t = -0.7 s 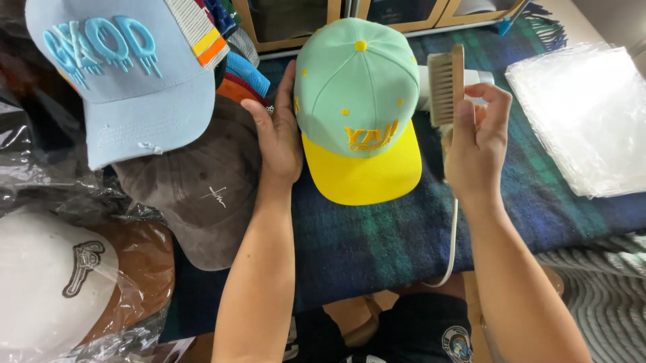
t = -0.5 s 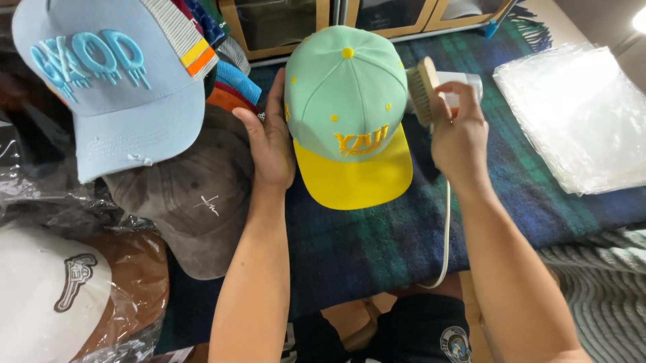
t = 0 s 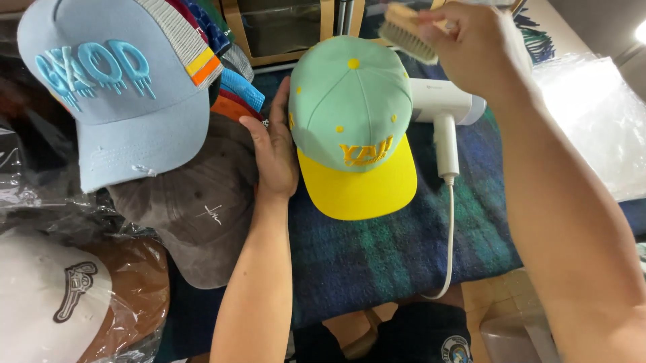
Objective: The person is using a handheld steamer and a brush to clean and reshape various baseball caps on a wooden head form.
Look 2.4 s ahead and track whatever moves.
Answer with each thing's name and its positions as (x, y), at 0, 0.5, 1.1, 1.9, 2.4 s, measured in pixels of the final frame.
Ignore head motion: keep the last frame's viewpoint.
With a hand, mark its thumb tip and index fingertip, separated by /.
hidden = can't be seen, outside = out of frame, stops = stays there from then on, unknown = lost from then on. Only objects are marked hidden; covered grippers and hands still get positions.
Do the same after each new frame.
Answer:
wooden bristle brush: (410, 33) (396, 48) (339, 52) (267, 113) hidden
left hand: (241, 119)/(288, 77) (242, 114)/(286, 75) (225, 122)/(273, 80) (222, 122)/(267, 81) (225, 120)/(275, 80)
right hand: (422, 25)/(416, 19) (398, 47)/(416, 69) (364, 41)/(354, 18) (300, 102)/(300, 118) (419, 45)/(408, 55)

